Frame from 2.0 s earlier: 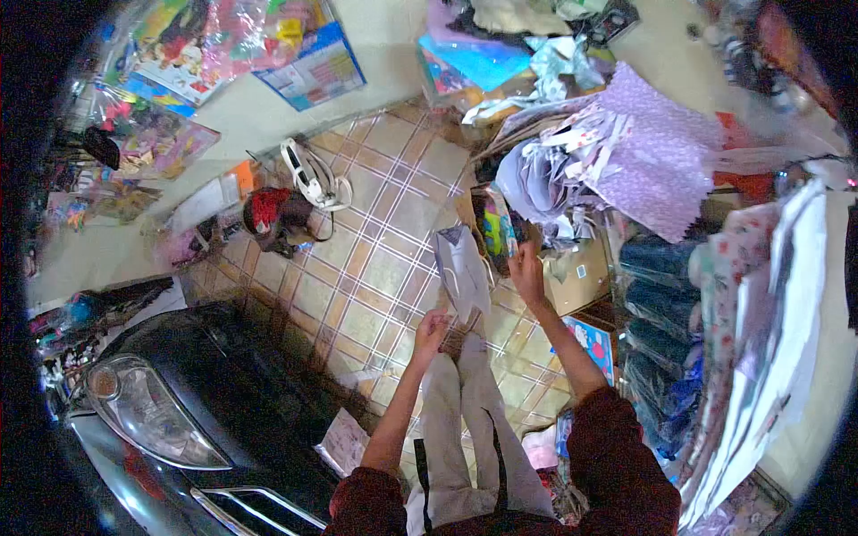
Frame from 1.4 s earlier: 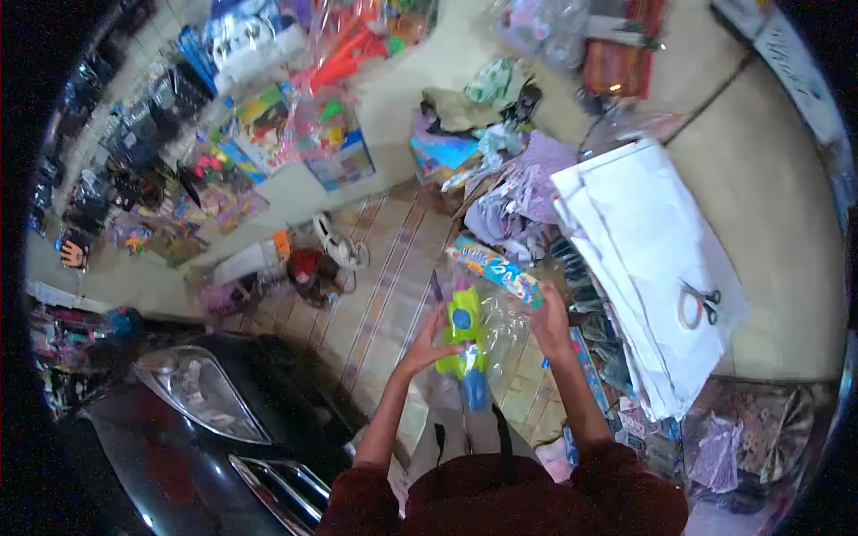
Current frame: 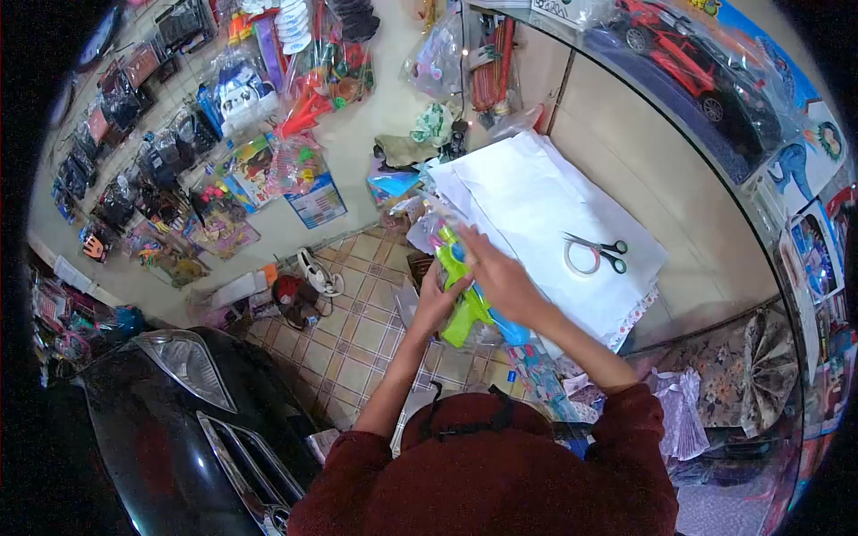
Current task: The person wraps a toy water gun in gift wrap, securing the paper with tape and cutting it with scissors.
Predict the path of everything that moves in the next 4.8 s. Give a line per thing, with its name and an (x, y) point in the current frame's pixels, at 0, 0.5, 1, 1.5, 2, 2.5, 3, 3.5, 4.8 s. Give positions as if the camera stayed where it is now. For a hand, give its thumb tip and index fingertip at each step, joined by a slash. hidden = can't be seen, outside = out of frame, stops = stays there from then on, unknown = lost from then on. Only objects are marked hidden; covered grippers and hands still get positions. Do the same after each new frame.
green and blue toy water gun in plastic bag: (464, 288) (480, 300) (506, 317) (508, 252) (501, 228) (544, 198) (533, 199) stops
grey floral wrapping paper sheet with white back: (543, 228) (543, 228) (543, 228) (543, 228) (543, 228) (543, 228) (543, 228) (543, 228) (545, 247)
green-handled scissors: (602, 249) (602, 249) (602, 249) (602, 249) (602, 249) (602, 249) (602, 249) (612, 260) (626, 245)
roll of tape: (582, 256) (582, 256) (582, 256) (582, 256) (582, 256) (582, 256) (582, 256) (582, 256) (614, 251)
left hand: (470, 277)/(458, 255) (466, 276)/(462, 267) (498, 303)/(489, 281) (416, 275)/(468, 262) (456, 228)/(457, 215) (502, 179)/(478, 171) (538, 255)/(528, 219) (543, 264)/(530, 220) (541, 317)/(546, 302)
right hand: (466, 266)/(466, 228) (470, 332)/(471, 273) (547, 228)/(546, 222) (590, 220)/(589, 214) (560, 303)/(553, 278) (574, 254)/(573, 259) (584, 274)/(587, 268) (607, 268)/(617, 248) (624, 257)/(637, 245)

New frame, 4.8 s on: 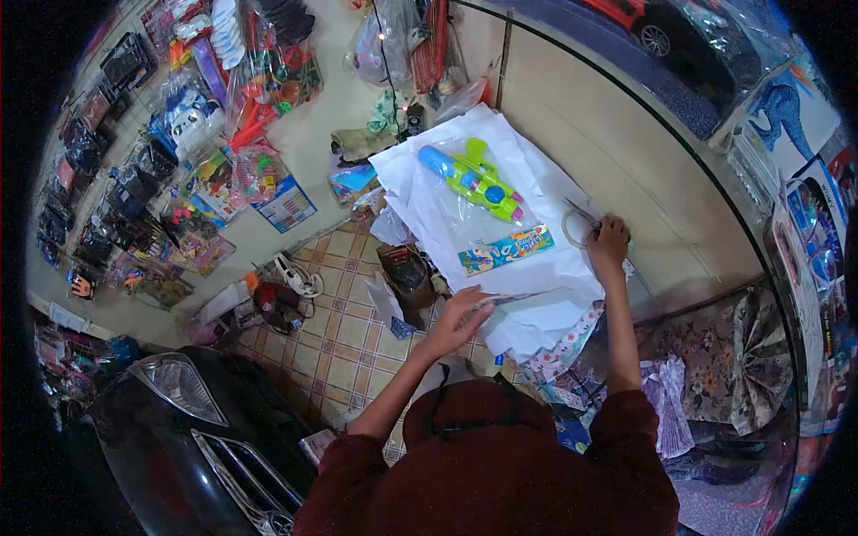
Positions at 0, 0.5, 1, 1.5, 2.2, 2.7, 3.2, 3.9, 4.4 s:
green and blue toy water gun in plastic bag: (475, 184) (475, 184) (466, 185) (472, 196) (447, 208) (432, 230) (443, 239) (479, 239) (474, 237)
grey floral wrapping paper sheet with white back: (489, 234) (489, 250) (473, 235) (472, 257) (479, 249) (479, 249) (479, 249) (479, 249) (467, 286)
green-handled scissors: (593, 220) (597, 228) (601, 237) stops
left hand: (489, 312)/(494, 295) (428, 276)/(437, 274) (435, 297)/(441, 295) (405, 290)/(421, 295) (449, 246)/(447, 234) (443, 245)/(439, 234) (453, 253)/(445, 241) (442, 370)/(455, 316) (440, 335)/(444, 323)
right hand: (591, 233)/(605, 219) (559, 221)/(561, 207) (485, 231)/(499, 209) (512, 239)/(513, 210) (471, 277)/(482, 235) (461, 308)/(482, 258) (484, 287)/(498, 245) (508, 271)/(514, 249) (492, 300)/(499, 242)

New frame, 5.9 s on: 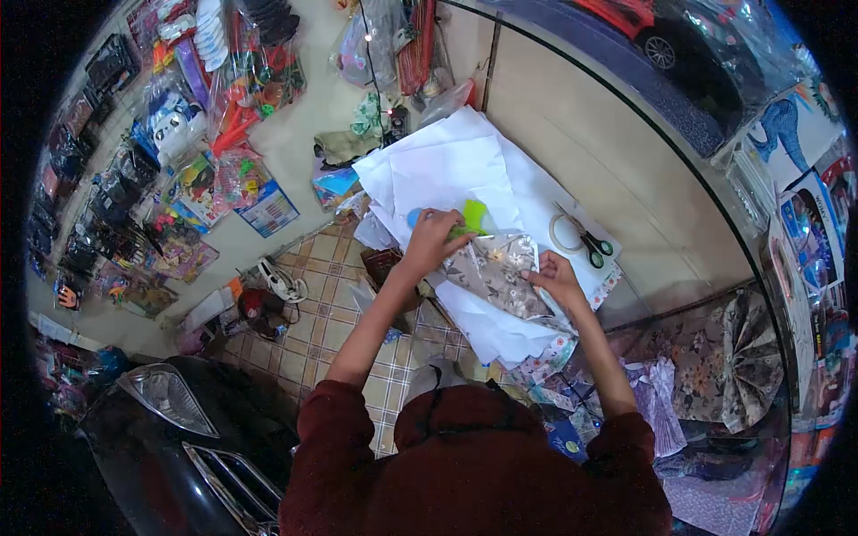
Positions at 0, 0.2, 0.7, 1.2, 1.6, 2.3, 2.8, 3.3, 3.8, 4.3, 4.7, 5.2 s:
grey floral wrapping paper sheet with white back: (485, 261) (493, 265) (498, 274) (499, 284) (482, 266) (458, 249) (468, 245) (470, 246) (476, 224) (467, 221) (475, 222) (475, 214)
left hand: (471, 237)/(458, 226) (492, 293)/(495, 259) (492, 320)/(515, 268) (502, 314)/(513, 267) (505, 314)/(509, 258) (506, 316)/(508, 262) (504, 287)/(507, 243) (510, 296)/(523, 268) (521, 292)/(506, 264) (522, 288)/(512, 260) (519, 297)/(510, 271) (519, 280)/(515, 269)
right hand: (523, 276)/(533, 266) (524, 272)/(535, 255) (517, 268)/(514, 254) (520, 265)/(515, 254) (518, 263)/(519, 253) (520, 267)/(518, 252) (519, 268)/(516, 257) (529, 254)/(521, 250) (503, 213)/(503, 208) (503, 226)/(487, 202) (485, 158)/(497, 148) (468, 146)/(469, 119)

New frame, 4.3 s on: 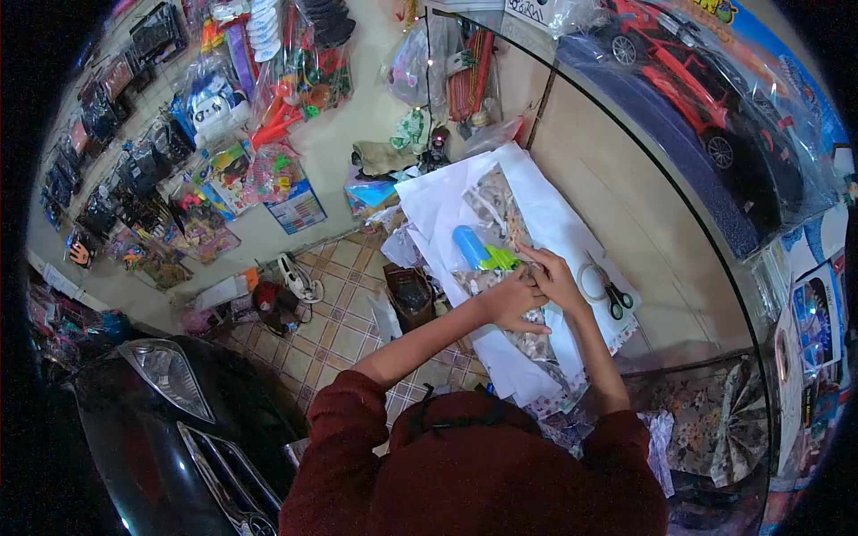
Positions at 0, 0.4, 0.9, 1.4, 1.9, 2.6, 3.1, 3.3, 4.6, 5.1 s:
left hand: (546, 333)/(540, 304) (541, 340)/(536, 314) (544, 324)/(541, 313) (544, 324)/(543, 313) (544, 327)/(541, 313) (536, 308)/(516, 273) (527, 293)/(502, 254) (515, 291)/(486, 249) (516, 289)/(482, 244) unknown
right hand: (536, 270)/(524, 245) (528, 201)/(539, 192) (510, 184)/(514, 157) (521, 205)/(519, 193) (510, 277)/(500, 269) (539, 268)/(536, 258) (538, 278)/(538, 272) stops

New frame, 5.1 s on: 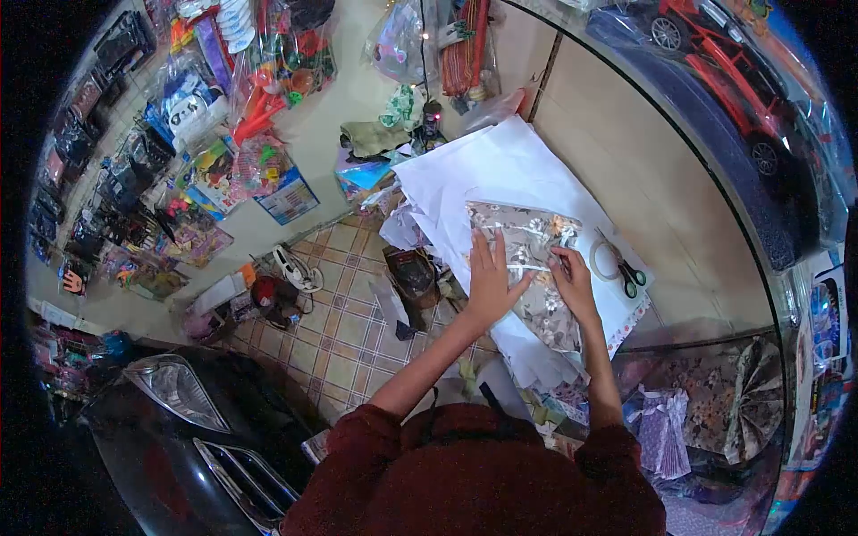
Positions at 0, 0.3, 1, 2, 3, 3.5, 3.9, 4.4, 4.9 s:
grey floral wrapping paper sheet with white back: (528, 259) (529, 261) (528, 262) (529, 273) (527, 261) (525, 246) (527, 236) (527, 239) (524, 260)
right hand: (553, 262)/(556, 251) (552, 263)/(555, 252) (561, 270)/(556, 252) (587, 283)/(553, 283) (563, 264)/(562, 237) (561, 235)/(566, 217) (564, 216)/(569, 201) (569, 203)/(570, 188) (442, 395)/(437, 388)

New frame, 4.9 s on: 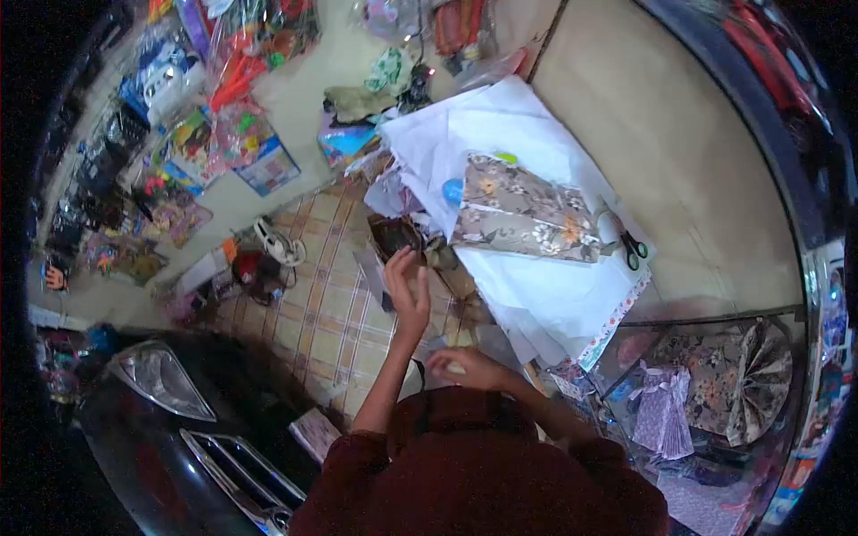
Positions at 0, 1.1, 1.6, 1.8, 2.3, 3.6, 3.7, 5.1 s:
green and blue toy water gun in plastic bag: (454, 190) (454, 190) (454, 190) (454, 190) (454, 190) (454, 190) (454, 190) (555, 155)
grey floral wrapping paper sheet with white back: (523, 212) (523, 212) (523, 212) (523, 212) (523, 212) (527, 214) (526, 215) (453, 205)
flat blue printed toy box: hidden (506, 330) (507, 332) (514, 333) (491, 345) (519, 369) (519, 369) hidden
left hand: (423, 270)/(414, 253) (381, 374)/(379, 371) (384, 384)/(384, 380) (378, 399)/(379, 397) (387, 400)/(388, 398) (468, 236)/(452, 207) (470, 229)/(452, 199) (389, 245)/(393, 227)
right hand: (437, 373)/(431, 365) (477, 370)/(480, 365) (496, 356)/(503, 350) (496, 360)/(503, 353) (506, 350)/(515, 338) (543, 199)/(551, 177) (544, 201)/(549, 177) (548, 187)/(571, 152)

